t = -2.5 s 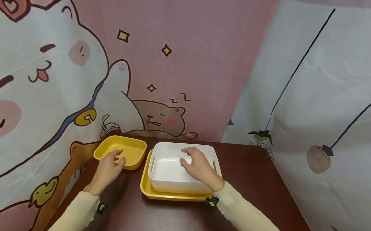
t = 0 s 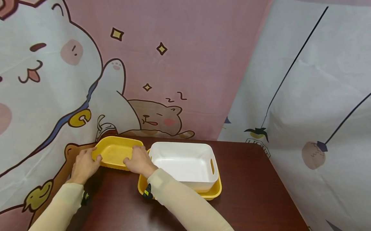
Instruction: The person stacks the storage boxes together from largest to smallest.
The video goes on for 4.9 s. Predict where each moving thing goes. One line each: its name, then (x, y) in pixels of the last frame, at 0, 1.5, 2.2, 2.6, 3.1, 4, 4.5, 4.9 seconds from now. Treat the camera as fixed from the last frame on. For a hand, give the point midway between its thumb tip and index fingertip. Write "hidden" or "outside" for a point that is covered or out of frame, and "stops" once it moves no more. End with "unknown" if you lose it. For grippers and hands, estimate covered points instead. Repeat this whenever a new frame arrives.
small yellow plastic tray: (118, 153) (118, 152) (117, 152) (116, 152) (116, 148) (116, 142) (119, 139) (123, 138)
left hand: (100, 152) (98, 151) (96, 152) (94, 152) (93, 149) (92, 143) (94, 140) (99, 138)
right hand: (132, 155) (130, 160) (130, 161) (129, 160) (129, 157) (139, 146) (146, 139) (149, 141)

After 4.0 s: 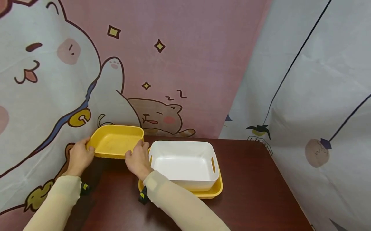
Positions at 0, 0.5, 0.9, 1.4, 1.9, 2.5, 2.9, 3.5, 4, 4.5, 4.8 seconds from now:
small yellow plastic tray: (115, 141) (118, 138) (123, 137) (130, 137) (138, 136) (147, 137) (154, 138) (164, 142) (172, 146) (176, 150) (179, 153)
left hand: (92, 142) (94, 140) (99, 138) (107, 137) (116, 137) (125, 138) (132, 138) (142, 140) (149, 144) (154, 148) (156, 151)
right hand: (139, 145) (146, 138) (149, 140) (158, 138) (167, 138) (176, 139) (183, 139) (193, 142) (202, 145) (207, 150) (209, 152)

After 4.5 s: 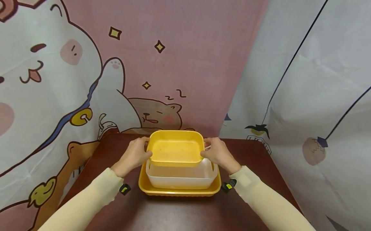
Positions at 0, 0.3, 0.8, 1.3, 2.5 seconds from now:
small yellow plastic tray: (176, 148) (178, 151) (179, 154) (180, 155) (182, 159)
left hand: (154, 146) (156, 149) (158, 153) (160, 155) (165, 158)
right hand: (206, 148) (208, 150) (209, 152) (208, 153) (208, 160)

